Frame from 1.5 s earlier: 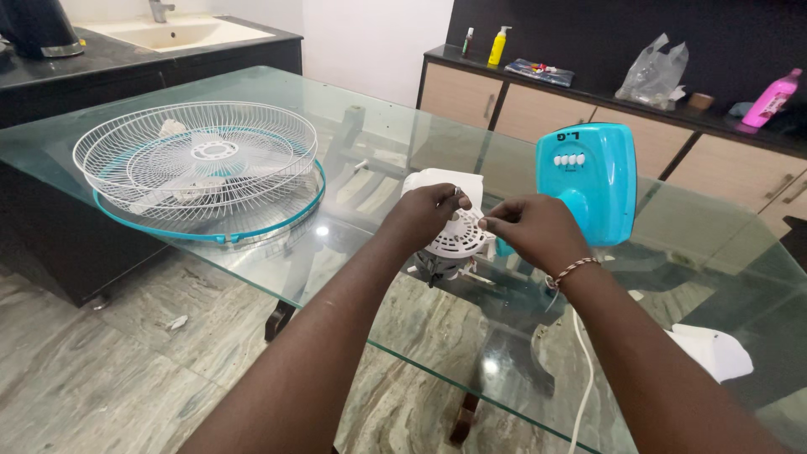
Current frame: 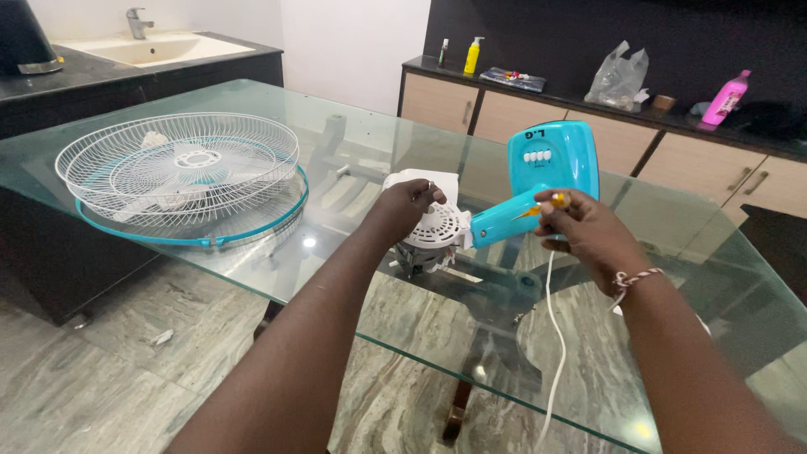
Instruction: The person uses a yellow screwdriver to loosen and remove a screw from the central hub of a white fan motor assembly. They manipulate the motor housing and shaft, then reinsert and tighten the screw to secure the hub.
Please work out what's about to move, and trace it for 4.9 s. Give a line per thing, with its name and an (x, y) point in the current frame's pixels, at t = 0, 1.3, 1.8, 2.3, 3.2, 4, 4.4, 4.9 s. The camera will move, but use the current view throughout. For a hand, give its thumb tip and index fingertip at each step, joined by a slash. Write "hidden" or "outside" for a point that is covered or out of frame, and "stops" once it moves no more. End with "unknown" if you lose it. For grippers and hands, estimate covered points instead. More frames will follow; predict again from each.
yellow screwdriver: (545, 207) (459, 189) (459, 190) (456, 188) (452, 191) (452, 195) (439, 193) (455, 188)
right hand: (547, 207)/(538, 203) (452, 177)/(458, 184) (453, 179)/(459, 185) (447, 185)/(453, 157) (454, 176)/(453, 153) (446, 178)/(463, 166) (438, 191)/(435, 153) (455, 185)/(460, 148)

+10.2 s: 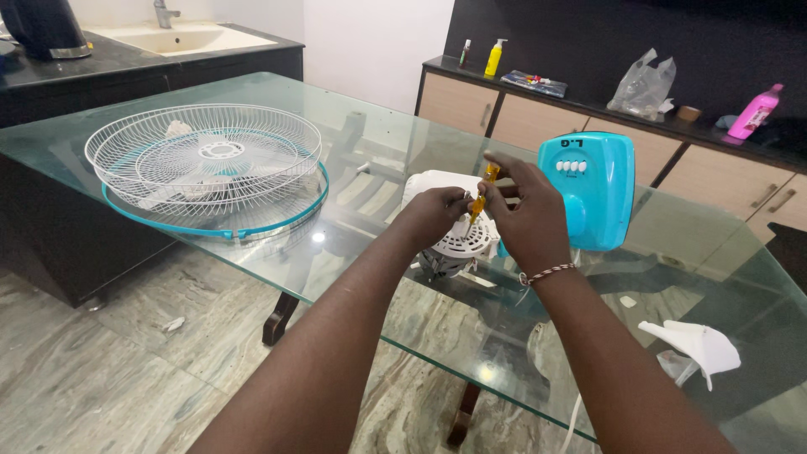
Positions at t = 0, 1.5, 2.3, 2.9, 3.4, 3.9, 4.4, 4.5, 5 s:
yellow screwdriver: (480, 198) (483, 199) (482, 197) (473, 202) (474, 209) (508, 192) (482, 179) (481, 179) (477, 183)
right hand: (479, 186)/(487, 159) (483, 193)/(486, 159) (470, 190)/(495, 172) (458, 202)/(467, 172) (455, 218)/(465, 186) (490, 191)/(513, 152) (467, 173)/(486, 136) (466, 174)/(485, 138) (464, 178)/(479, 142)

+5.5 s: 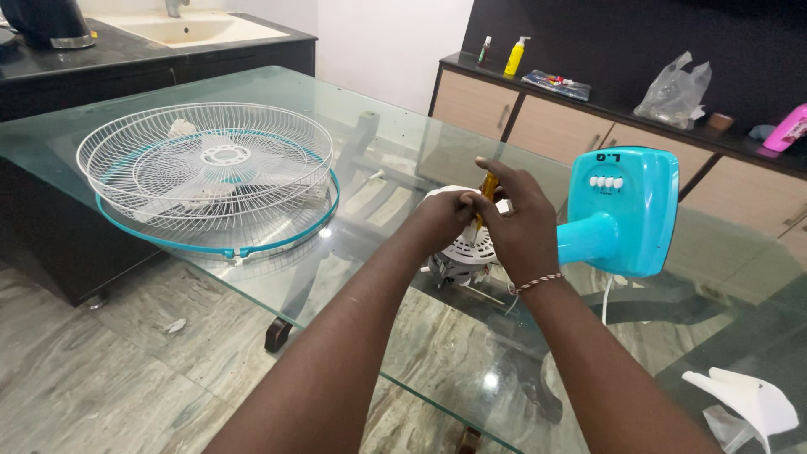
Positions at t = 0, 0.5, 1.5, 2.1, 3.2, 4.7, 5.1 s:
right hand: (467, 198)/(478, 159) (470, 198)/(468, 165) (484, 188)/(479, 171) (474, 187)/(483, 166) (480, 190)/(480, 161) (475, 187)/(486, 161) (473, 192)/(478, 163)

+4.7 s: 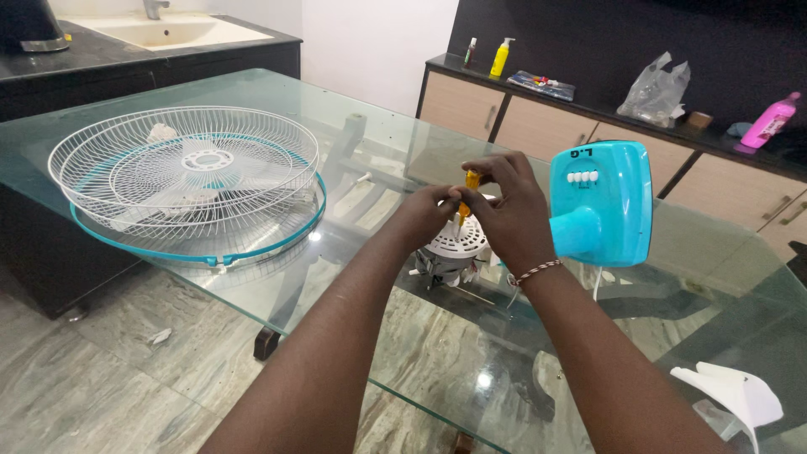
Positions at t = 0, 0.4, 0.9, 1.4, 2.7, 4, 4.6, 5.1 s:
yellow screwdriver: (467, 202) (462, 200) (465, 201) hidden (556, 236) (526, 224) (514, 234) (550, 251)
teal table fan with white motor assembly: (455, 242) (453, 242) (455, 242) (456, 241) (488, 269) (491, 269) (487, 269) (507, 285)
left hand: (460, 199)/(462, 194) (459, 199)/(461, 194) (457, 203)/(459, 194) (465, 200)/(462, 214) (499, 236)/(490, 224) (487, 228)/(496, 213) (472, 211)/(471, 208) (479, 225)/(477, 224)
right hand: (455, 188)/(465, 162) (454, 193)/(458, 165) (454, 183)/(472, 170) (546, 173)/(538, 169) (524, 242)/(530, 234) (501, 230)/(489, 219) (489, 235)/(490, 225) (522, 254)/(510, 247)

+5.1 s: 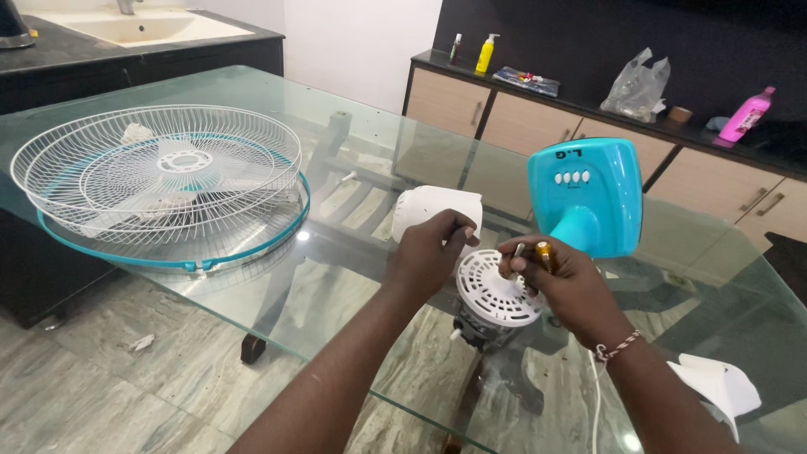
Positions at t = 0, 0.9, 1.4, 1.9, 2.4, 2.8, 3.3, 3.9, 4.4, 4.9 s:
yellow screwdriver: (543, 256) (624, 300) (635, 314) (640, 315) (643, 321) (638, 321) (632, 318) (626, 312) (618, 309) (612, 301)
teal table fan with white motor assembly: (499, 291) (555, 326) (557, 325) (559, 325) (559, 327) (557, 328) (556, 326) (556, 331) (553, 330) (545, 324)
left hand: (470, 229)/(469, 227) (523, 283)/(523, 278) (530, 281)/(529, 275) (523, 289)/(524, 285) (529, 286)/(529, 281) (526, 285)/(527, 280) (533, 278)/(543, 270) (526, 308)/(561, 288) (524, 314)/(536, 306) (525, 301)/(529, 283)
right hand: (515, 260)/(503, 251) (592, 297)/(578, 296) (599, 313)/(581, 314) (604, 311)/(584, 317) (608, 318)/(592, 323) (606, 322)/(586, 322) (598, 316)/(580, 321) (591, 312)/(576, 312) (584, 312)/(570, 308) (579, 300)/(565, 302)

